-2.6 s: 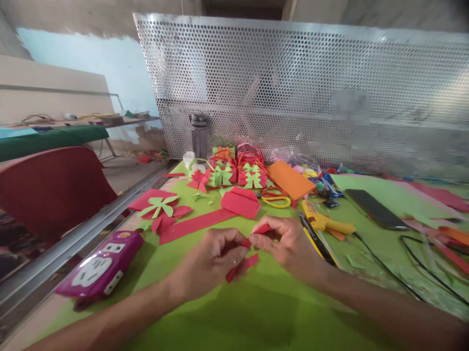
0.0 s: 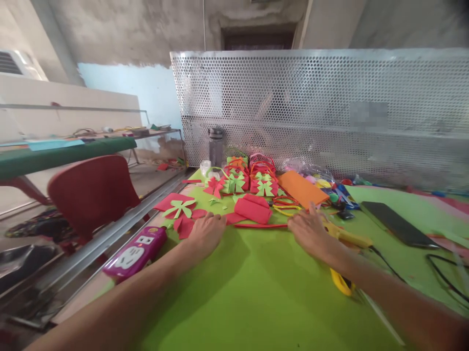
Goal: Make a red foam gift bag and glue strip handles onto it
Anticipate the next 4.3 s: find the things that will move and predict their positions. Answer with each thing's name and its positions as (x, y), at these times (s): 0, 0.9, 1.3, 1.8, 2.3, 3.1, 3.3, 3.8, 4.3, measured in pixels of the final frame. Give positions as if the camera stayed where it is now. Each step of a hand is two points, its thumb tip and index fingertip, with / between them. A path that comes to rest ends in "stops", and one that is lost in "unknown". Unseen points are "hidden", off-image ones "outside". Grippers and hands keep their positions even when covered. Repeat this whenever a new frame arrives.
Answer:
narrow folded red strip: (256, 226) (267, 223) stops
wide red strip: (230, 218) (229, 211) (257, 247) (249, 227) (257, 258) (262, 266) stops
left hand: (214, 227)/(220, 228) (218, 214)/(219, 220) (245, 245)/(244, 253) (218, 224)/(230, 222) (225, 247)/(232, 256) (256, 272)/(252, 288) (253, 270)/(250, 286) (251, 264)/(246, 280) (247, 261)/(241, 274)
right hand: (297, 224)/(292, 231) (281, 229)/(270, 217) (271, 239)/(264, 244) (274, 225)/(275, 230) (290, 262)/(290, 271) (287, 277)/(287, 277) (293, 276)/(290, 286) (288, 270)/(292, 283) (287, 264)/(294, 278)

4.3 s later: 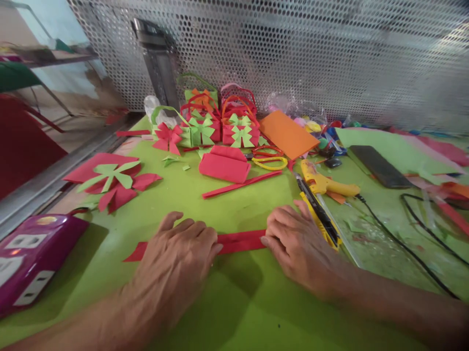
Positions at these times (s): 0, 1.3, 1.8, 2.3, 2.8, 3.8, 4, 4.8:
wide red strip: (230, 243) (229, 242) (227, 240) (225, 239) (235, 241) (226, 241) (225, 240) (222, 239)
left hand: (214, 240)/(206, 256) (212, 236)/(209, 253) (209, 245)/(242, 236) (209, 242)/(238, 235) (208, 243)/(230, 230) (211, 253)/(236, 240) (212, 250)/(239, 241) (214, 245)/(238, 238)
right hand: (265, 233)/(272, 247) (269, 233)/(272, 248) (270, 235)/(275, 249) (268, 231)/(276, 246) (267, 234)/(275, 248) (271, 242)/(252, 243) (271, 245)/(250, 242) (296, 241)/(273, 237)

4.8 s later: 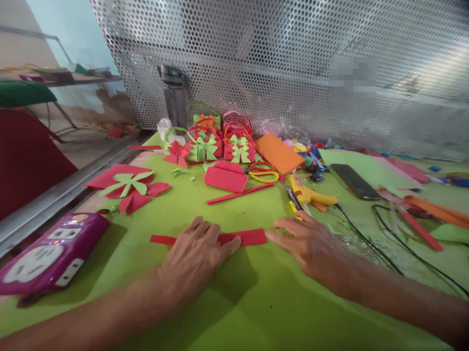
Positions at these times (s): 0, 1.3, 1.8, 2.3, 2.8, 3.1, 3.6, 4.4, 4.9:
wide red strip: (224, 238) (226, 238) (225, 237) (236, 240) (236, 240) (236, 239) (233, 240) (232, 244) (234, 244)
left hand: (217, 242)/(238, 238) (218, 245)/(231, 242) (225, 242)/(235, 243) (222, 234)/(228, 235) (219, 236)/(212, 249) (216, 234)/(209, 247) (213, 236)/(202, 246) (216, 251)/(204, 255) (214, 240)/(203, 256)
right hand: (285, 239)/(267, 236) (258, 241)/(268, 244) (278, 222)/(282, 230) (265, 237)/(262, 241) (259, 237)/(258, 245) (258, 238)/(257, 244) stops

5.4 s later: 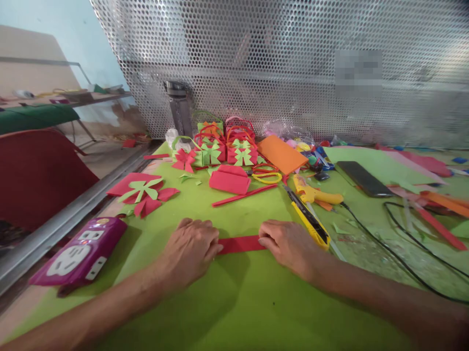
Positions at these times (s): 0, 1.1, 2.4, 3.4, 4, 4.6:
wide red strip: (238, 245) (235, 242) (226, 242) (227, 245) stops
left hand: (219, 242)/(210, 253) (205, 241)/(235, 248) (206, 233)/(215, 235) (206, 245)/(201, 257) stops
right hand: (261, 239)/(263, 245) (253, 249)/(262, 244) (252, 240)/(250, 245) (249, 246)/(250, 251) stops

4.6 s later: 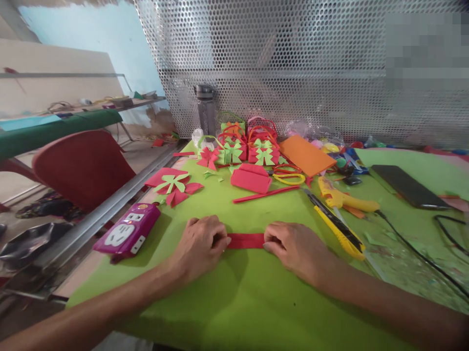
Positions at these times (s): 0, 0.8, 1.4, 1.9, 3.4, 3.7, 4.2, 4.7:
left hand: (225, 236)/(221, 248) (221, 234)/(228, 240) (225, 229)/(222, 240) (222, 230)/(216, 243) (213, 236)/(258, 231) (217, 239)/(266, 238) (207, 240)/(251, 239) (171, 247)/(217, 240)
right hand: (268, 244)/(271, 250) (276, 236)/(277, 245) stops

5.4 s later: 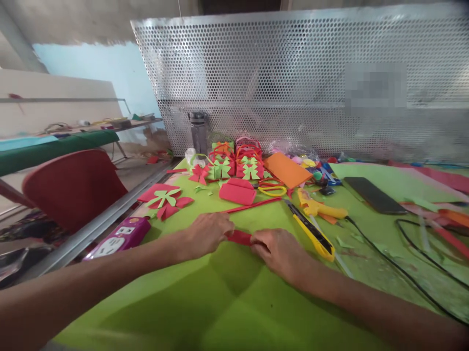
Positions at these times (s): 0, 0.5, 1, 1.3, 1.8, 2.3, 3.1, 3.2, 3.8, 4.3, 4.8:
wide red strip: (241, 238) (242, 239) (241, 240) (237, 240) (234, 240) (237, 232) (233, 232) (234, 232) (243, 236) (249, 236) (245, 237)
right hand: (254, 246)/(253, 250) (252, 257)/(247, 256) (253, 259)/(245, 256) (251, 257)/(245, 257) (251, 257)/(244, 255) (253, 235)/(248, 240) (259, 238)/(269, 243) (268, 238)/(280, 244) (281, 253)/(272, 251) (273, 237)/(269, 241) (269, 239)/(266, 246)

